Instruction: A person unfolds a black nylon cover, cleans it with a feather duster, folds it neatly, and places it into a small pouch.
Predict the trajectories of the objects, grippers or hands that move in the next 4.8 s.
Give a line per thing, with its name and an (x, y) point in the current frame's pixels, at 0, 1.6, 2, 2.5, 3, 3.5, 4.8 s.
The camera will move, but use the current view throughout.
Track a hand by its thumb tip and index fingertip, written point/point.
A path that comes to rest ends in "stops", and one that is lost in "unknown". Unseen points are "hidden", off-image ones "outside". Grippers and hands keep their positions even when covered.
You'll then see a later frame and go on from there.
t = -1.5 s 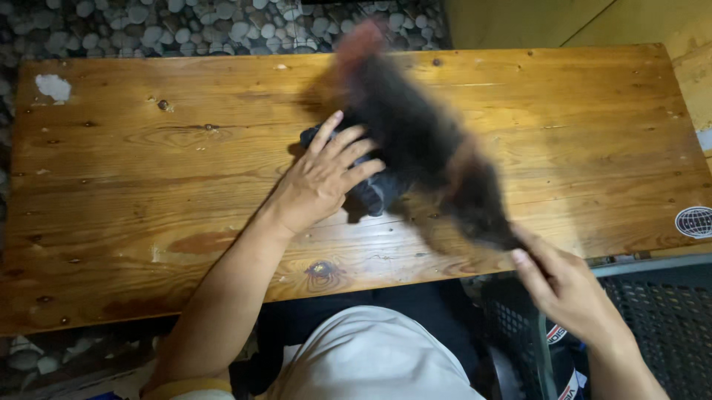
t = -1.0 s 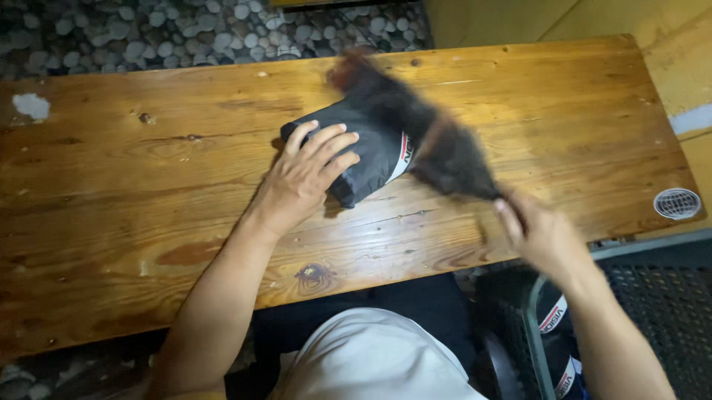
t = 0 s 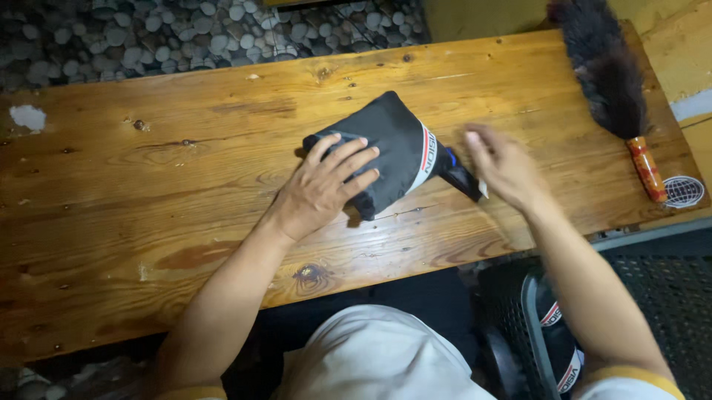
black pouch with VISION stripe: (380, 153) (636, 265) (578, 318) (560, 311) (560, 311) hidden hidden
left hand: (342, 177)/(380, 172) (556, 272)/(551, 244) (551, 305)/(540, 283) (571, 294)/(563, 275) (536, 251)/(532, 236) (270, 215)/(265, 201) outside
right hand: (467, 136)/(463, 127) (644, 248)/(620, 226) (599, 322)/(604, 292) (577, 321)/(587, 310) unknown

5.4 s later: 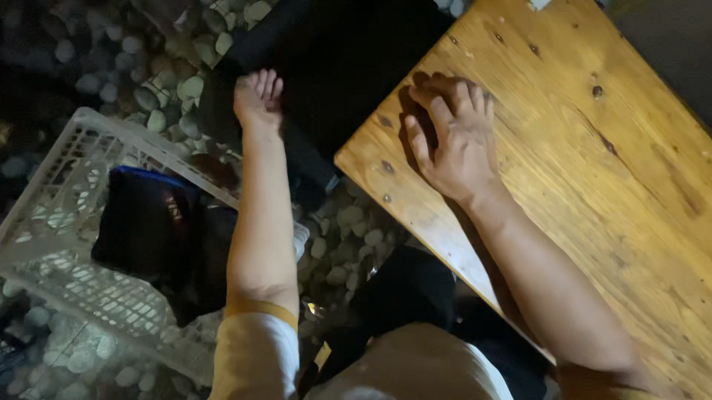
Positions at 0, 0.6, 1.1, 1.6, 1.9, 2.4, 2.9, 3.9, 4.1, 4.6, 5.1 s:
long black nylon cover: (317, 78) (317, 78) (314, 84) (315, 93) (336, 84) (563, 196) outside outside outside outside outside
left hand: (249, 79)/(260, 74) (330, 110)/(315, 105) (308, 108)/(280, 105) (305, 96)/(289, 70) (295, 13)/outside unknown
right hand: (408, 119)/(413, 92) (404, 118)/(405, 84) (404, 115)/(406, 84) (409, 113)/(416, 84) (408, 119)/(423, 91) (426, 105)/(591, 45) outside outside outside outside outside

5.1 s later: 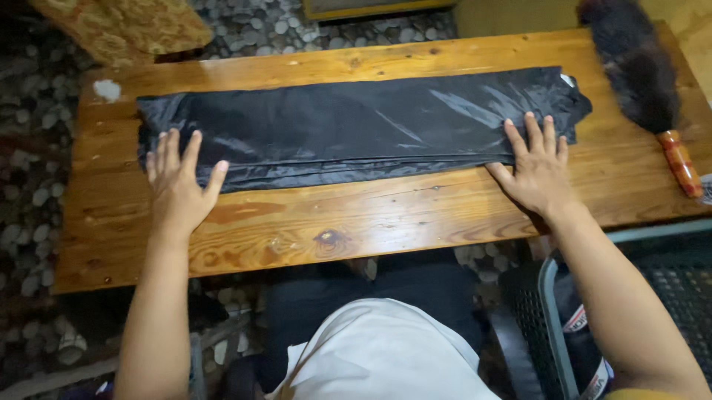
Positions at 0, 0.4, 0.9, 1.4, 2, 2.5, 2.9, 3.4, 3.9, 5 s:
feather duster with orange handle: (644, 89) (644, 89) (644, 89) (655, 74) (380, 104) (513, 86) (639, 71) (632, 83) stops
left hand: (225, 167)/(199, 135) (221, 166)/(195, 134) (238, 181)/(207, 136) (240, 182)/(205, 132) (239, 183)/(195, 133) (240, 183)/(197, 135) (249, 196)/(225, 141) (217, 190)/(227, 144) (213, 162)/(221, 134) (181, 171)/(193, 144)
right hand: (490, 166)/(508, 124) (490, 165)/(509, 121) (572, 136)/(586, 124) (656, 135)/(667, 131) (417, 209)/(413, 171) (557, 159)/(560, 134) (650, 134)/(661, 121) (459, 175)/(461, 120) (388, 176)/(380, 123) (522, 144)/(502, 116)

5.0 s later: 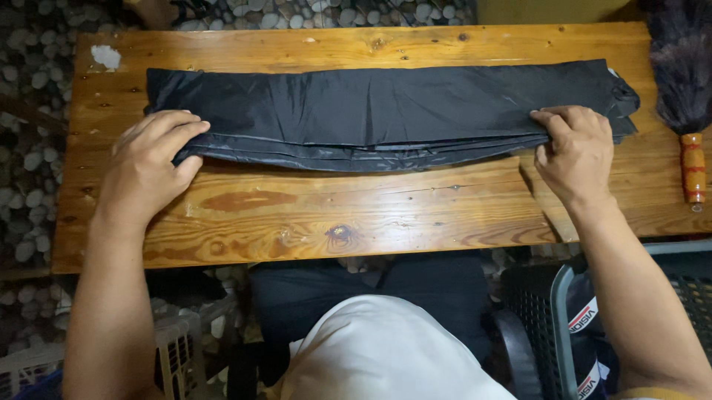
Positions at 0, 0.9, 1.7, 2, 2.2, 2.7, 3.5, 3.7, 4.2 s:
left hand: (190, 155)/(205, 126) (207, 185)/(214, 150) (185, 183)/(200, 146) (188, 183)/(202, 145) (189, 187)/(198, 144) (186, 178)/(195, 146) (194, 191)/(193, 162) (190, 185)/(193, 154) (183, 170)/(194, 146)
right hand: (551, 147)/(534, 116) (568, 156)/(566, 129) (584, 164)/(575, 125) (583, 166)/(577, 126) (582, 167)/(576, 126) (586, 161)/(578, 124) (589, 132)/(572, 113) (573, 124)/(572, 125) (578, 139)/(578, 132)

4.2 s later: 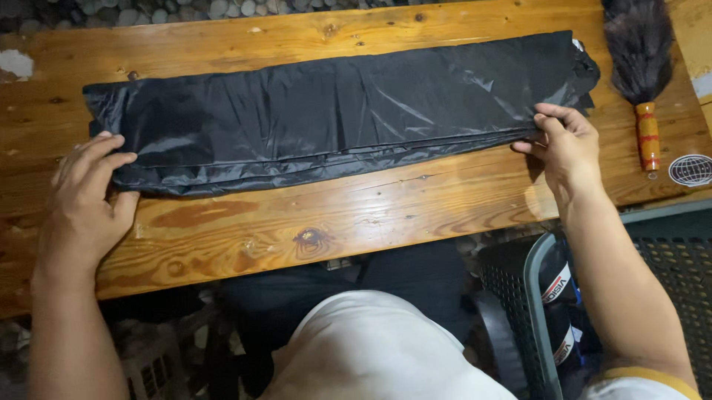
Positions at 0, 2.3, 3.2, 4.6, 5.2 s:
feather duster with orange handle: (640, 62) (633, 50) (255, 127) (617, 67) (646, 61)
long black nylon cover: (343, 117) (363, 96) stops
left hand: (123, 186)/(131, 158) (131, 103)/(119, 85) (110, 100)/(93, 74) (141, 110)/(118, 91) (139, 109)/(104, 86)
right hand: (539, 117)/(539, 109) (625, 111)/(641, 95) (305, 231)/(295, 200) (616, 142)/(625, 119) (616, 102)/(615, 120)

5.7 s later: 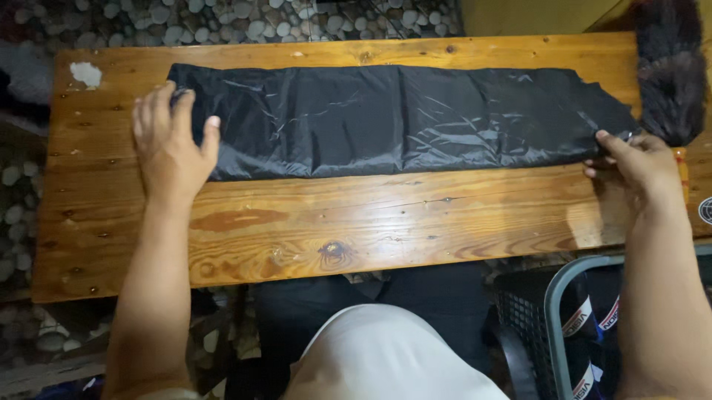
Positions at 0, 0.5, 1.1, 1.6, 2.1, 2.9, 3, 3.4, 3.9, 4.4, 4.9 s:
long black nylon cover: (395, 120) (431, 119) (377, 113) (441, 90) (375, 54) (369, 116) (369, 115) (367, 115) (378, 84) (374, 128) (380, 126)
left hand: (210, 118)/(190, 95) (450, 184)/(427, 104) (505, 64)/(491, 88) outside/(492, 42) unknown
right hand: (600, 131)/(622, 145) (644, 82)/(671, 75) (553, 84)/(638, 16) (407, 129)/(429, 104) (619, 75)/(622, 33) (519, 128)/(524, 88) (510, 121)/(514, 74) (509, 111)/(520, 80) (559, 75)/(588, 63) (549, 205)/(550, 169) (668, 161)/(687, 152)

